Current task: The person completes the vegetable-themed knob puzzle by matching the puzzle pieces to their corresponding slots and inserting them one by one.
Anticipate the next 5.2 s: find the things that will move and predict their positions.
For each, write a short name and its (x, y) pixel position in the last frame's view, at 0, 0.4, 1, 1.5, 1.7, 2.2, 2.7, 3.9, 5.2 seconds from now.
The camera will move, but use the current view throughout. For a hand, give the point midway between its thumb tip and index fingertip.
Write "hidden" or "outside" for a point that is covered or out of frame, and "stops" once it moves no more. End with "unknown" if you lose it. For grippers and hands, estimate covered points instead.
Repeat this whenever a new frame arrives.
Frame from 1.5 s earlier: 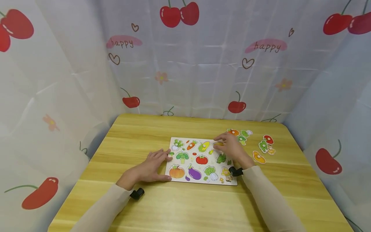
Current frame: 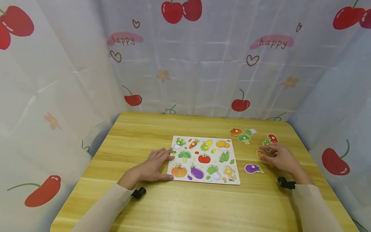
orange-yellow potato puzzle piece: (261, 155) (261, 156) (258, 159) (255, 157) (252, 155) (243, 150) (233, 146) (222, 144) (221, 144)
right hand: (260, 153) (262, 157) (259, 157) (257, 157) (255, 155) (246, 150) (237, 145) (225, 144) (222, 145)

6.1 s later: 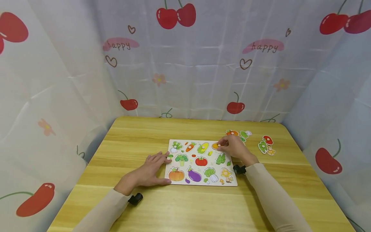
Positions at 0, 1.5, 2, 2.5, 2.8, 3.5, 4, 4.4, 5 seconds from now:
green broccoli puzzle piece: (238, 139) (238, 139) (238, 139) (238, 139) (239, 140) (239, 143) (239, 143) (234, 142) (222, 145)
right hand: (219, 147) (223, 144) (235, 141) (241, 140) (240, 140) (241, 142) (243, 143) (237, 143) (225, 145)

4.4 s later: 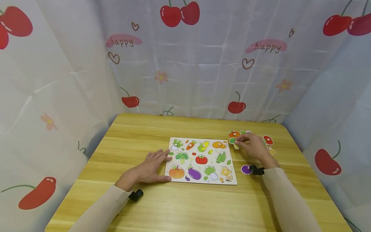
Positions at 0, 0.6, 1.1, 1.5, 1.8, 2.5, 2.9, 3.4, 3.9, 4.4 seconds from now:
green broccoli puzzle piece: (234, 142) (223, 144) (210, 147) (198, 152) (190, 154) (184, 157) stops
right hand: (237, 142) (225, 144) (212, 148) (200, 153) (192, 154) (185, 157) (183, 157) stops

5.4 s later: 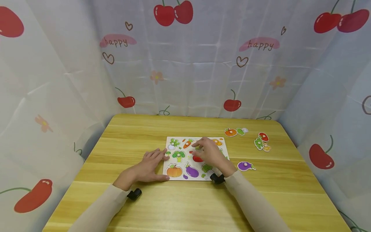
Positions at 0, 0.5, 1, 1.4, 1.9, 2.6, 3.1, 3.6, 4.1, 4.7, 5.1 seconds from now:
red tomato puzzle piece: (263, 137) (263, 137) (263, 137) (263, 137) (263, 136) (261, 139) (262, 137) (257, 138) (250, 139) (233, 144) (219, 149)
right hand: (194, 151) (209, 146) (234, 138) (257, 133) (261, 136) (263, 137) (264, 135) (259, 136) (252, 139) (235, 144) (221, 150)

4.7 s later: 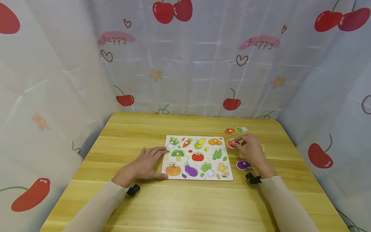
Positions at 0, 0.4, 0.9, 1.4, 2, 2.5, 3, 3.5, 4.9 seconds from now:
red tomato puzzle piece: (232, 144) (218, 149) (202, 155) (196, 156) stops
right hand: (235, 144) (220, 149) (203, 155) (198, 156) (197, 157) (198, 157) (198, 157) (203, 153) (250, 142)

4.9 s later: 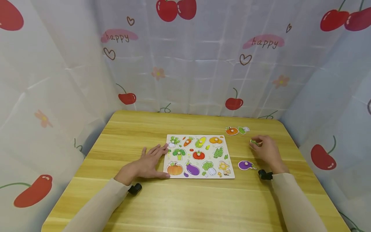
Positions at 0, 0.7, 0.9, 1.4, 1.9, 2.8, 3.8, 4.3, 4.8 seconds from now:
green pea pod puzzle piece: (254, 144) (255, 146) (254, 146) (245, 148) (243, 149) (234, 149) (219, 153) stops
right hand: (252, 142) (255, 146) (255, 146) (249, 147) (247, 149) (236, 147) (222, 152) stops

